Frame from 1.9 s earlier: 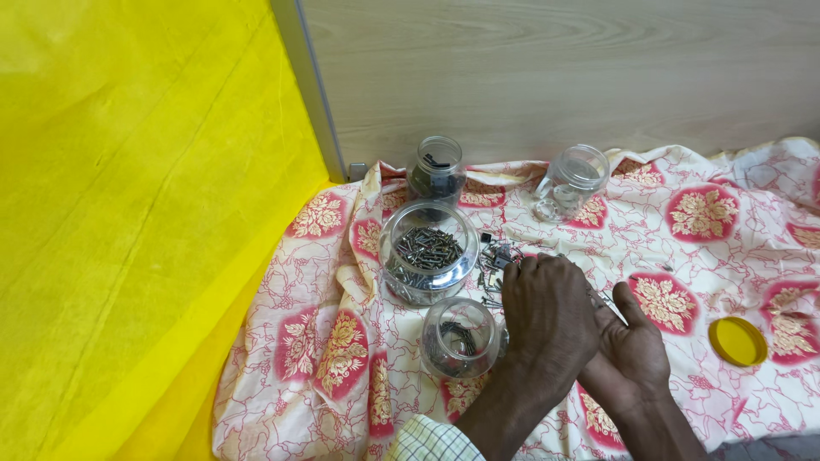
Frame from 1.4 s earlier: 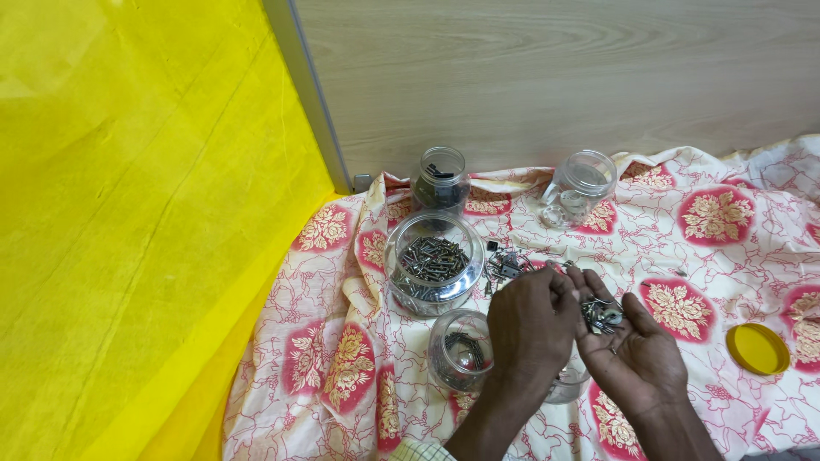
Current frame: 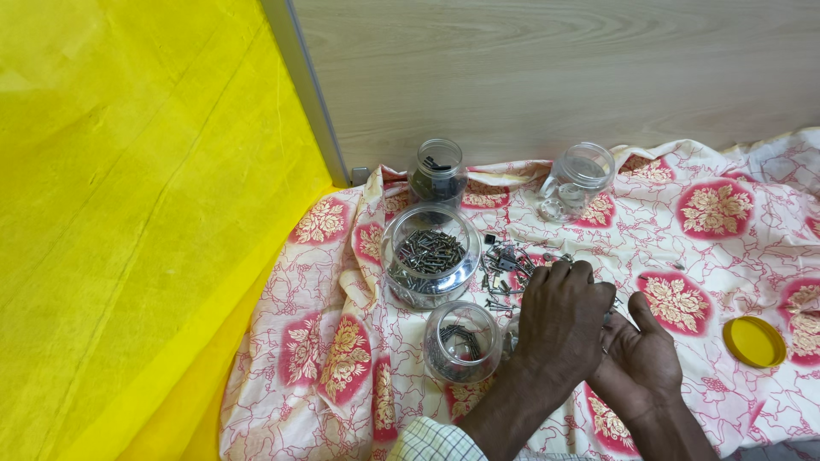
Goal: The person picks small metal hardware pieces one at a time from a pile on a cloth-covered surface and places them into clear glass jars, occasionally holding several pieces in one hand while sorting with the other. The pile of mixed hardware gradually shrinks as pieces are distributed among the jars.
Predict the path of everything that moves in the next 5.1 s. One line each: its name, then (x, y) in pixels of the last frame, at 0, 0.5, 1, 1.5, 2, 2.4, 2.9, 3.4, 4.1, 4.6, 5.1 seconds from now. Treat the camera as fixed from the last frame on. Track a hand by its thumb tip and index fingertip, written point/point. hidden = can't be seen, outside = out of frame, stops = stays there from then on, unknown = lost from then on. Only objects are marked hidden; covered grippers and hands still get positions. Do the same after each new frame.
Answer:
handful of small metal hardware: (610, 311) (606, 312) (603, 313) (606, 312) (576, 321) (560, 327) (552, 326) (550, 319) (531, 333) (525, 332) (537, 327)
left hand: (593, 318)/(597, 306) (588, 327)/(596, 314) (583, 303)/(579, 299) (564, 318)/(562, 312) (564, 303)/(560, 297) (546, 308)/(539, 297) (544, 292)/(536, 288) (478, 328)/(478, 321) (511, 327)/(488, 309) (501, 332)/(495, 323) (477, 314)/(467, 315)
right hand: (639, 296)/(586, 296) (630, 301)/(588, 300) (641, 298)/(592, 279) (648, 293)/(596, 273) (611, 293)/(560, 289) (590, 295)/(540, 293) (578, 291)/(532, 291) (580, 288)/(527, 280) (558, 292)/(506, 300) (550, 293)/(497, 304) (555, 299)/(513, 299)

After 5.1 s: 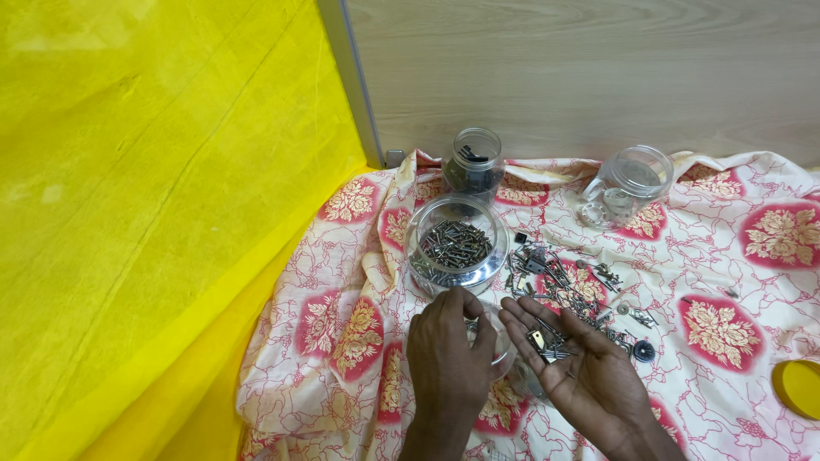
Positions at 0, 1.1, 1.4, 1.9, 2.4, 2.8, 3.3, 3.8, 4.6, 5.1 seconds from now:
handful of small metal hardware: (547, 342) (548, 345) (553, 345) (554, 350) (561, 346) (558, 344) (536, 363) (515, 379) (508, 346) (512, 342)
left hand: (484, 320)/(474, 319) (530, 340)/(527, 324) (540, 347)/(533, 329) (545, 339)/(534, 328) (549, 325)/(535, 318) (454, 317)/(445, 319) (468, 335)/(459, 328) (504, 350)/(504, 338) (496, 346)/(505, 322) (497, 341)/(516, 317)
right hand: (570, 315)/(525, 309) (562, 318)/(519, 311) (566, 314)/(522, 308) (559, 316)/(533, 313) (560, 314)/(529, 307) (580, 310)/(535, 308) (555, 327)/(502, 331) (541, 333)/(505, 340) (542, 297)/(505, 309) (534, 292)/(488, 310)

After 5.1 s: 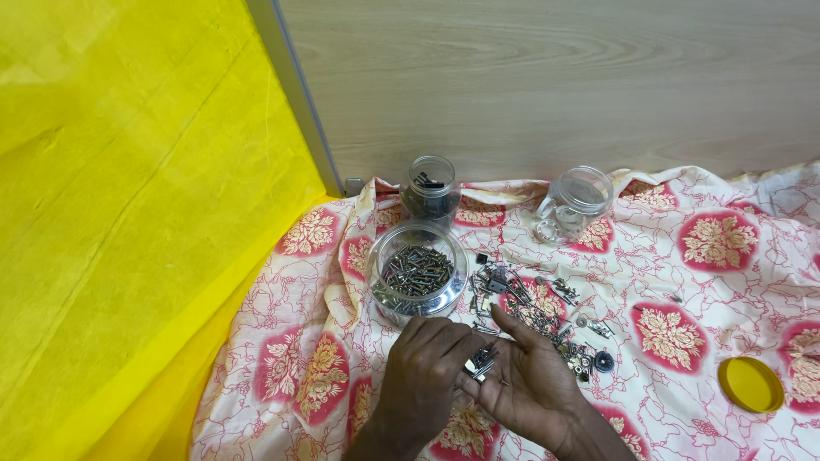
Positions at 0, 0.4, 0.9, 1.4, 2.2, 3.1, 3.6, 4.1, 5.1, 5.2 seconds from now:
handful of small metal hardware: (480, 362) (487, 374) (489, 370) (487, 357) (544, 350) (576, 339) (575, 345) (544, 336) (548, 332) (548, 331)
left hand: (466, 363)/(482, 338) (464, 364)/(482, 341) (477, 351)/(478, 347) (470, 337)/(468, 333) (442, 358)/(445, 344) (559, 343)/(562, 325) (550, 367)/(557, 335) (511, 329)/(518, 314) (476, 379)/(439, 310) (482, 381)/(444, 310)
right hand: (498, 311)/(455, 332) (510, 323)/(464, 340) (514, 314)/(459, 337) (501, 313)/(471, 320) (553, 319)/(521, 312) (625, 315)/(554, 307) (614, 314)/(543, 305) (583, 308)/(521, 302) (587, 306)/(521, 295) (590, 304)/(523, 293)

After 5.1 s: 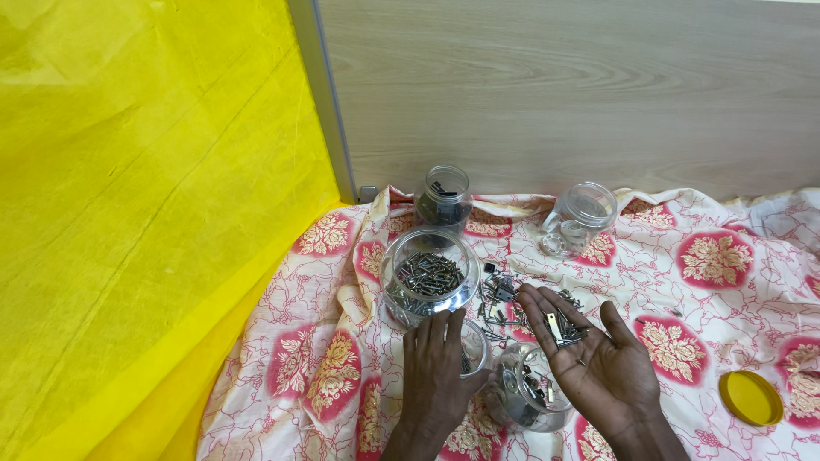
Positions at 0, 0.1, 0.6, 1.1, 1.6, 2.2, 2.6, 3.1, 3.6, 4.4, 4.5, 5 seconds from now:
handful of small metal hardware: (565, 329) (565, 328) (562, 333) (564, 338) (560, 336) (550, 337) (551, 341) (548, 339) (547, 337) (543, 340) (543, 339) (536, 342)
left hand: (493, 377)/(457, 308) (500, 378)/(462, 308) (549, 345)/(552, 325) (535, 361)/(549, 331) (513, 335)/(514, 320) (493, 343)/(484, 319) (528, 339)/(528, 326) (526, 348)/(520, 325) (472, 345)/(462, 333) (524, 330)/(525, 321) (525, 333)/(524, 325) (514, 339)/(525, 331)
right hand: (603, 304)/(538, 294) (606, 302)/(540, 292) (613, 310)/(542, 302) (610, 306)/(537, 296) (601, 315)/(538, 301) (594, 308)/(528, 301) (593, 311)/(529, 307) (587, 309)/(524, 304) (587, 309)/(521, 302) (585, 307)/(522, 306) (584, 305)/(519, 305) (576, 306)/(519, 309)

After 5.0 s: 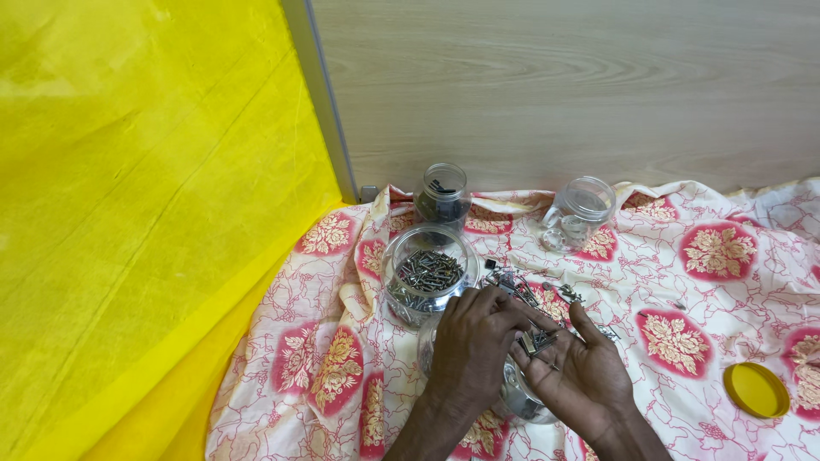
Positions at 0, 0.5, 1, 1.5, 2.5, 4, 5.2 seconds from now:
left hand: (512, 336)/(522, 328) (519, 345)/(521, 332) (521, 346)/(530, 339) (508, 349)/(527, 334) (462, 356)/(457, 332) (520, 328)/(516, 329) (559, 338)/(537, 322)

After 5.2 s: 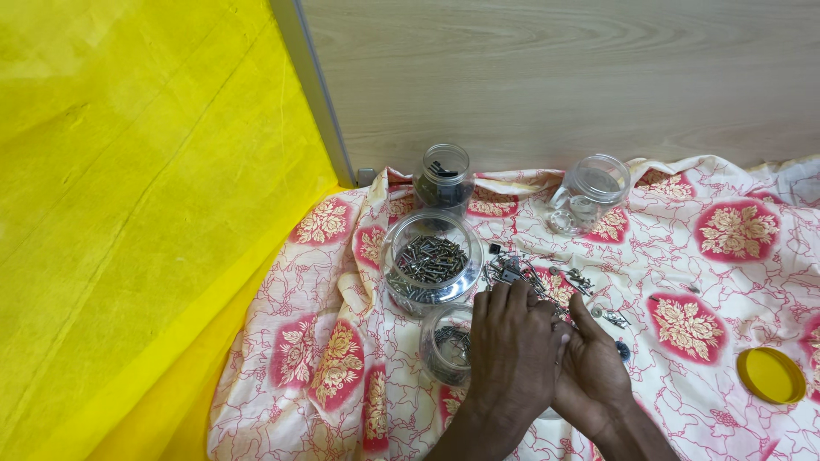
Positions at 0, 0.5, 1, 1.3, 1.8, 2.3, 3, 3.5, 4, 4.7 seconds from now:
left hand: (568, 332)/(545, 315) (558, 343)/(551, 322) (569, 333)/(558, 327) (569, 323)/(558, 314) (482, 323)/(481, 309) (486, 324)/(479, 310) (542, 357)/(552, 327) (528, 319)/(521, 316) (489, 337)/(481, 319) (555, 334)/(547, 327)
right hand: (579, 298)/(535, 312) (595, 297)/(537, 311) (588, 301)/(541, 314) (584, 301)/(537, 307) (584, 296)/(526, 294) (595, 296)/(526, 293) (593, 297)/(532, 307) (589, 298)/(523, 298) (588, 294)/(519, 294) (589, 299)/(543, 320)

